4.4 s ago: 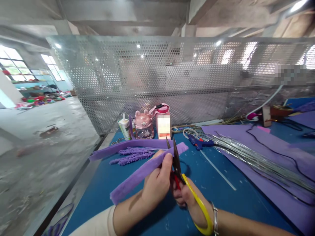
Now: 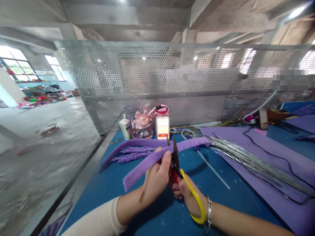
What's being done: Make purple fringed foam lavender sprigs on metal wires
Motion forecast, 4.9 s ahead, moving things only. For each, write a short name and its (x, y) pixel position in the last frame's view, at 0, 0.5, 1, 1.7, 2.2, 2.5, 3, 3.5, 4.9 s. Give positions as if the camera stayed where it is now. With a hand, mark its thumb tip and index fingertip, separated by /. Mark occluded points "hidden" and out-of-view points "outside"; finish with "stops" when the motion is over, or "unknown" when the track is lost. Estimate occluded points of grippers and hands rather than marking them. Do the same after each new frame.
right hand: (180, 182)/(174, 184) (180, 182)/(175, 187) (179, 178)/(175, 187) (179, 184)/(169, 182) (180, 182)/(171, 183) (181, 180)/(175, 185) (175, 175)/(172, 182) (177, 174)/(175, 183) (183, 180)/(173, 185)

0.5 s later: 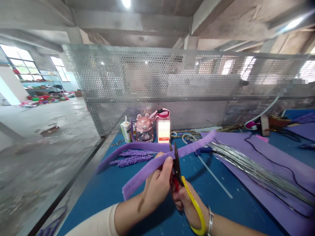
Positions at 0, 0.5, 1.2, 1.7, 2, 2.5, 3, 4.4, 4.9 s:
right hand: (181, 189)/(176, 194) (180, 185)/(176, 194) (180, 191)/(170, 188) (181, 188)/(171, 189) (182, 187)/(175, 191) (175, 181)/(172, 189) (178, 180)/(175, 189) (184, 187)/(173, 191) (182, 188)/(174, 193)

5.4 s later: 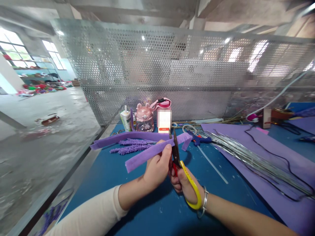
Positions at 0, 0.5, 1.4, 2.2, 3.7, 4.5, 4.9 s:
right hand: (179, 170)/(173, 177) (178, 180)/(161, 168) (180, 172)/(173, 177) (176, 169)/(173, 177) unknown

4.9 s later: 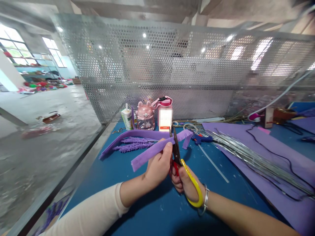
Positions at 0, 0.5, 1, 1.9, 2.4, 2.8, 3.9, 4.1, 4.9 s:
right hand: (180, 168)/(174, 176) (182, 166)/(173, 173) (183, 174)/(160, 165) (186, 173)/(161, 164) (189, 169)/(171, 176) (188, 172)/(175, 176) (182, 173)/(162, 167) (182, 173)/(162, 165) (183, 170)/(172, 175)

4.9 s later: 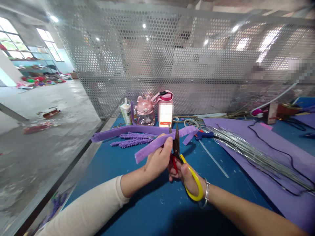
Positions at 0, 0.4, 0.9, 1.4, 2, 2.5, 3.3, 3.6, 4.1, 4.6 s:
right hand: (184, 166)/(172, 171) (186, 168)/(173, 171) (182, 167)/(175, 172) (181, 165)/(175, 169) (183, 168)/(170, 170) (181, 174)/(162, 165) (180, 170)/(172, 170) (180, 169)/(173, 171) (178, 165)/(172, 169) (181, 170)/(162, 165)

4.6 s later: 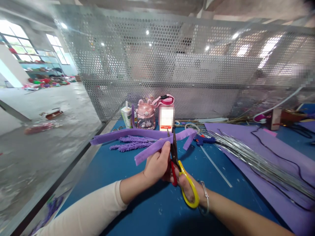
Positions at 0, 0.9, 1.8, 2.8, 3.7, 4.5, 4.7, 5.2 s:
left hand: (167, 143)/(171, 158) (168, 144)/(172, 148) (167, 143)/(171, 157) (168, 143)/(172, 152) (168, 143)/(172, 155) (166, 143)/(170, 157) (167, 143)/(172, 155) (168, 142)/(172, 153)
right hand: (181, 179)/(162, 172) (180, 172)/(172, 177) (181, 172)/(171, 173) (179, 176)/(170, 175) (180, 176)/(171, 176) (175, 169)/(171, 173) (176, 169)/(172, 173) (179, 174)/(169, 172)

